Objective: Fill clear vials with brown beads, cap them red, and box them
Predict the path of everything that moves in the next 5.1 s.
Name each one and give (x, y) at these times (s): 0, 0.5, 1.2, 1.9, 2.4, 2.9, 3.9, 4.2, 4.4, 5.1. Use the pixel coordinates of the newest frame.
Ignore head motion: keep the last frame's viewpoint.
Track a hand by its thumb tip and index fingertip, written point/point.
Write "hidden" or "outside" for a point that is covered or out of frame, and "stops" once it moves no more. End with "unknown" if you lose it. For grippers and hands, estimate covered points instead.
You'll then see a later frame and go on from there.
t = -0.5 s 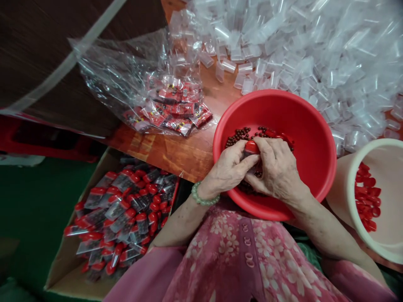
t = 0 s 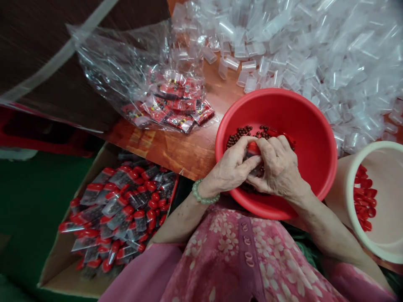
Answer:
bead-filled vial with red cap: (253, 156) (230, 161) hidden hidden hidden hidden hidden hidden hidden hidden
bunch of clear vials: hidden hidden hidden hidden hidden (284, 86) (272, 123) (258, 131) (258, 138) (263, 124)
left hand: (263, 157)/(263, 145) (242, 159)/(235, 138) (110, 190)/(94, 193) (254, 98)/(252, 75) (267, 98)/(267, 78) unknown
right hand: (245, 168)/(248, 143) (244, 183)/(248, 140) (276, 145)/(273, 141) (306, 118)/(311, 117) (292, 117)/(295, 101) (284, 90)/(281, 84) (269, 138)/(263, 130) (275, 133)/(270, 126) (280, 125)/(279, 120) (284, 168)/(276, 156)

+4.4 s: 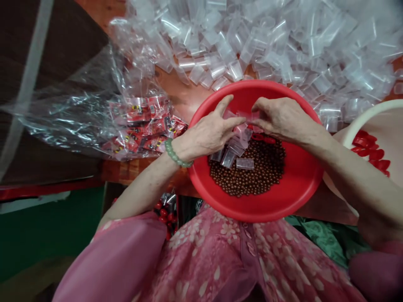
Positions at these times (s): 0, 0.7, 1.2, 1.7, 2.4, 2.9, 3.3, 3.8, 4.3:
bunch of clear vials: (237, 138) (238, 119) (243, 119) (240, 127) (232, 126) stops
clear plastic vial: (245, 164) hidden hidden (235, 189) (243, 186) (228, 179) (234, 179) (219, 188) (218, 179)
red cap: hidden hidden hidden hidden hidden hidden hidden (259, 141) (256, 132)
left hand: (230, 131)/(244, 119) (239, 151)/(243, 152) (231, 142)/(241, 140) (245, 138)/(250, 135) (248, 194)/(253, 167) (241, 189)/(237, 174) (244, 186)/(242, 179) (234, 190)/(229, 176) (233, 184)/(230, 172)
right hand: (252, 122)/(252, 115) (272, 163)/(261, 152) (253, 164)/(251, 166) (240, 196)/(227, 182) (256, 194)/(237, 163) (258, 180)/(257, 183) (252, 179)/(245, 174) (267, 142)/(263, 142) (259, 137)/(255, 135)

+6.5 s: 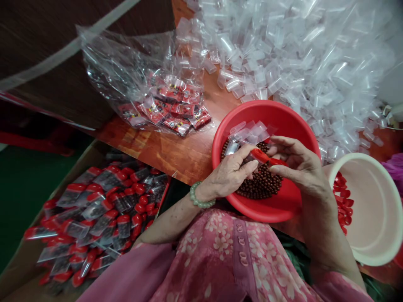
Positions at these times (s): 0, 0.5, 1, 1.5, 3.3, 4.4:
clear plastic vial: hidden (272, 140) (272, 140) (272, 140) (271, 131) (252, 161)
right hand: (269, 168)/(272, 138) (244, 178)/(251, 140) (239, 175)/(252, 141) (240, 174)/(249, 144) (272, 140)/(274, 135) (258, 169)/(252, 169)

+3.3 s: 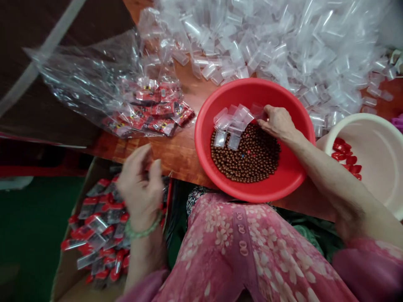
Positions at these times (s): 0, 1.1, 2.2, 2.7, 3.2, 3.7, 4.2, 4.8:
clear plastic vial: (258, 112) (243, 147) (250, 164) (240, 155) (238, 156) (232, 156) (231, 154) (229, 154)
red cap: hidden hidden hidden hidden (268, 122) (248, 158) (251, 143) (247, 151)
left hand: (158, 161)/(149, 145) (229, 152)/(232, 147) (247, 168)/(247, 150) (241, 157)/(239, 152) (244, 161)/(243, 154) (241, 160)/(240, 156) (240, 159)/(241, 146) (243, 158)/(236, 150)
right hand: (261, 121)/(263, 116) (251, 154)/(246, 155) (256, 173)/(246, 161) (290, 133)/(284, 130) (270, 127)/(264, 121) (250, 155)/(242, 151) (241, 157)/(247, 152) (246, 151)/(251, 134)

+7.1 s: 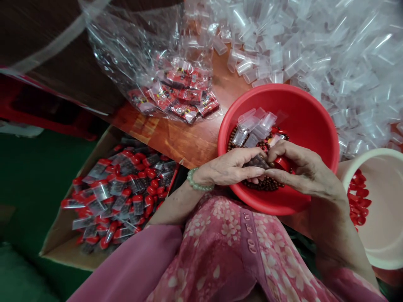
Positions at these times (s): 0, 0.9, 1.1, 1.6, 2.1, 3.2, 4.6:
clear plastic vial: (258, 163) (261, 157) (258, 152) (257, 150) (259, 151) (261, 152) (263, 156)
red cap: (281, 164) (297, 165) (275, 156) (273, 158) (281, 150) (273, 146) (267, 147)
red cap: hidden hidden hidden (289, 155) hidden (284, 146) hidden
left hand: (273, 176)/(266, 172) (279, 173)/(276, 159) (283, 169)/(272, 153) (274, 162)/(269, 151) (272, 162)/(270, 153) (274, 164)/(273, 162) (273, 161)/(278, 156)
right hand: (265, 171)/(269, 167) (298, 147)/(293, 141) (286, 141)/(279, 137) (276, 157)/(276, 141) (276, 159)/(277, 142) (272, 154)/(278, 124) (251, 165)/(263, 143)

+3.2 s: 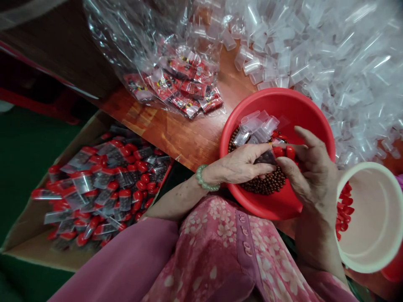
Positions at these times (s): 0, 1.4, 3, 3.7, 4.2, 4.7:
clear plastic vial: hidden hidden (272, 144) (269, 148) (260, 160) (259, 164)
right hand: (277, 160)/(287, 130) (252, 168)/(266, 147) (275, 144)/(273, 139) (270, 153)/(269, 147) (265, 168)/(257, 164) (261, 172)/(263, 169)

